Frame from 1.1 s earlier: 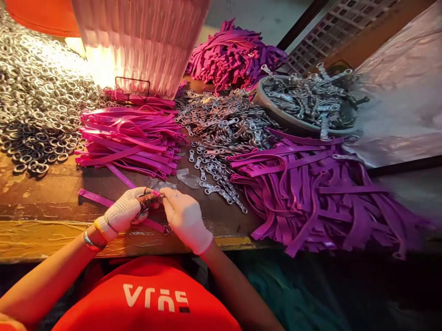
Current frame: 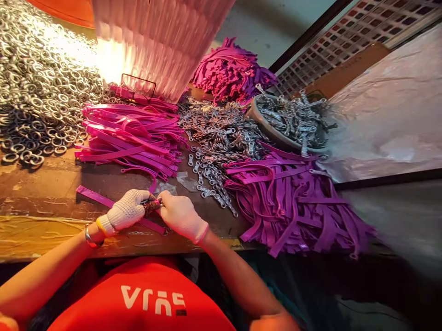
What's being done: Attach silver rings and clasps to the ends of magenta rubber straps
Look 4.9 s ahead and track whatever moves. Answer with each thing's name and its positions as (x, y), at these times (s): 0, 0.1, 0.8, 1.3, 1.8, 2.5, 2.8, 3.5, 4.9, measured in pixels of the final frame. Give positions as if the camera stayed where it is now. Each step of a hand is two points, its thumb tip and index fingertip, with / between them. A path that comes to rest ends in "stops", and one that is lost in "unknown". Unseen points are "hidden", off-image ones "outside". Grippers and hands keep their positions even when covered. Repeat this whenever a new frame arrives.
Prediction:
handful of silver rings: hidden hidden (119, 207) (151, 222) (135, 221) (136, 221) (136, 221) (130, 226) hidden
magenta rubber strap: (153, 177) (153, 177) (116, 204) stops
magenta rubber strap: hidden hidden hidden hidden hidden hidden hidden (126, 170) (120, 205)
silver clasp with ring: (158, 202) (157, 206) (179, 212) hidden hidden hidden hidden hidden hidden
silver clasp: hidden hidden (205, 192) (158, 204) (158, 198) (156, 207) (152, 209) (146, 181) (174, 181)
left hand: (158, 204)/(156, 209) (156, 205)/(154, 212) (134, 189)/(139, 185) (164, 218)/(164, 216) (152, 203)/(154, 207) (153, 209)/(150, 216) (153, 202)/(147, 212) (135, 202)/(147, 210) (156, 219)/(166, 213)
right hand: (160, 205)/(162, 201) (158, 207)/(162, 204) (206, 195)/(204, 191) (161, 204)/(153, 198) (155, 199)/(156, 195) (156, 208)/(150, 202) (151, 210)/(149, 214) (148, 184)/(150, 183) (176, 183)/(173, 186)

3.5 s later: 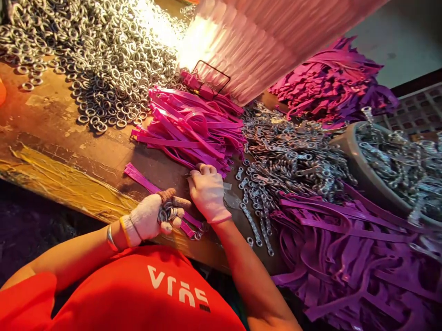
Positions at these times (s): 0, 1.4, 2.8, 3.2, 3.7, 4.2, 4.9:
handful of silver rings: (166, 212) hidden hidden (179, 208) hidden hidden (186, 205)
magenta rubber strap: (173, 156) (160, 189) (178, 188) (161, 182) (160, 184) (161, 185) (168, 188)
silver clasp: (190, 174) (226, 185) (209, 199) (211, 206) (210, 204) (207, 211) (224, 223)
left hand: (177, 191)/(187, 204) (193, 216)/(203, 214) (195, 223)/(194, 226) (206, 198)/(190, 208) (192, 211)/(192, 213) (208, 214)/(200, 220) (201, 181)/(208, 200)
right hand: (189, 178)/(190, 177) (224, 188)/(216, 189) (208, 200)/(202, 190) (206, 206)/(200, 196) (207, 204)/(202, 197) (200, 215)/(202, 209) (239, 181)/(240, 185)

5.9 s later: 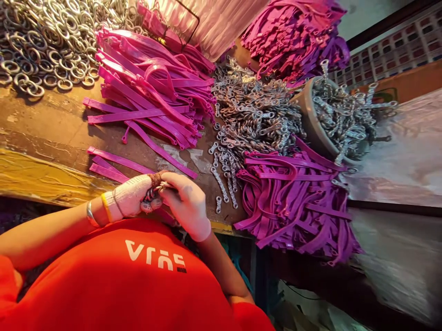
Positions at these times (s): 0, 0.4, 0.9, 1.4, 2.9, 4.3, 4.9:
magenta rubber strap: (157, 150) (157, 150) (157, 150) (157, 150) (140, 147) (139, 149) (132, 158)
silver clasp: (218, 205) (218, 205) (218, 205) (218, 205) (218, 205) (220, 201) (194, 193)
silver clasp: (164, 185) (172, 182) (165, 191) hidden (181, 180) (189, 194) hidden
left hand: (170, 176)/(165, 190) (176, 187)/(166, 194) (174, 192)/(161, 203) (182, 186)/(175, 191) (189, 172)/(177, 181) (149, 170)/(159, 170) (138, 175)/(148, 171)
right hand: (163, 187)/(157, 179) (173, 185)/(168, 179) (174, 195)/(165, 186) (184, 192)/(176, 190) (189, 183)/(182, 175) (215, 201)/(219, 197) (161, 205)/(163, 205)

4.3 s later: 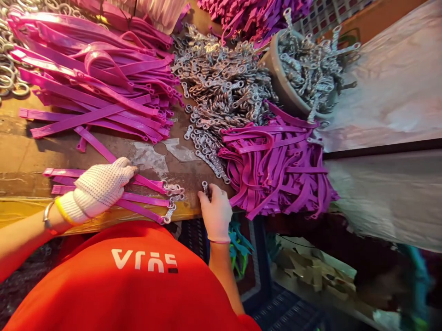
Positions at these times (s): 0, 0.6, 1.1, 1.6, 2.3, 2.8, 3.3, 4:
handful of silver rings: hidden hidden (78, 209) (108, 217) (118, 191) (125, 174) (105, 189) (74, 213)
magenta rubber strap: (110, 157) (104, 168) hidden hidden hidden hidden hidden hidden
magenta rubber strap: hidden hidden hidden hidden hidden hidden (113, 119) (97, 175)
silver clasp: (205, 188) (175, 190) (136, 191) (115, 190) (129, 191) (147, 163) (167, 152) (103, 186)
left hand: (122, 179)/(135, 175) (111, 188)/(124, 179) (89, 184)/(110, 173) (124, 200)/(129, 187) (127, 188)/(121, 202) (147, 156)/(141, 170) (140, 135)/(149, 129) (90, 188)/(105, 181)
right hand: (200, 190)/(204, 184) (147, 209)/(148, 208) (139, 192)/(134, 191) (120, 189)/(107, 182) (128, 191)/(128, 198) (150, 169)/(145, 167) (169, 155)/(164, 148) (114, 180)/(109, 188)

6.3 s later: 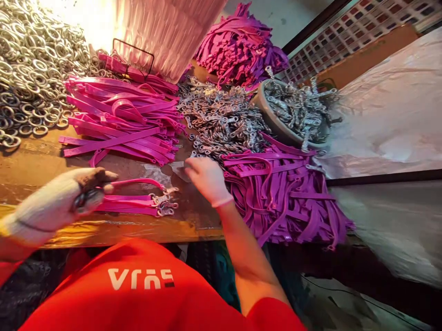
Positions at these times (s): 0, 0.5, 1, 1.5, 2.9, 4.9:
handful of silver rings: hidden (124, 209) (121, 220) (120, 227) hidden hidden
magenta rubber strap: (110, 141) (110, 141) (110, 141) (110, 141) hidden (149, 183)
silver clasp: hidden (190, 155) (137, 199) (138, 206) (99, 169) (149, 207)
right hand: (183, 171)/(183, 169) (187, 157)/(183, 156) (145, 202)/(135, 197) (139, 207)/(141, 206) (97, 171)/(104, 174) (145, 209)/(157, 205)

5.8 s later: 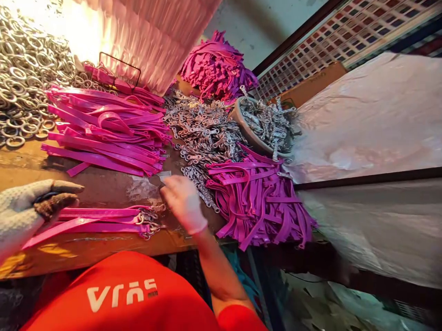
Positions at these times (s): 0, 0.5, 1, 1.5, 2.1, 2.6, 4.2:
handful of silver rings: hidden (103, 227) (110, 231) (115, 229) (121, 227) hidden hidden
magenta rubber strap: hidden (96, 164) (96, 164) (96, 164) (96, 164) (96, 163) (103, 204)
silver clasp: hidden (187, 174) (124, 212) (126, 227) (133, 220) (151, 197) (146, 217)
left hand: (75, 202)/(81, 189) (117, 210)/(128, 206) (124, 222)/(127, 220) (128, 223)/(121, 238) (133, 207)/(128, 222) (137, 177)/(140, 178) (80, 205)/(90, 188)
right hand: (165, 191)/(164, 186) (187, 173)/(184, 172) (124, 215)/(114, 207) (126, 227)/(116, 221) (134, 219)/(132, 226) (155, 202)/(149, 194) (145, 218)/(152, 216)

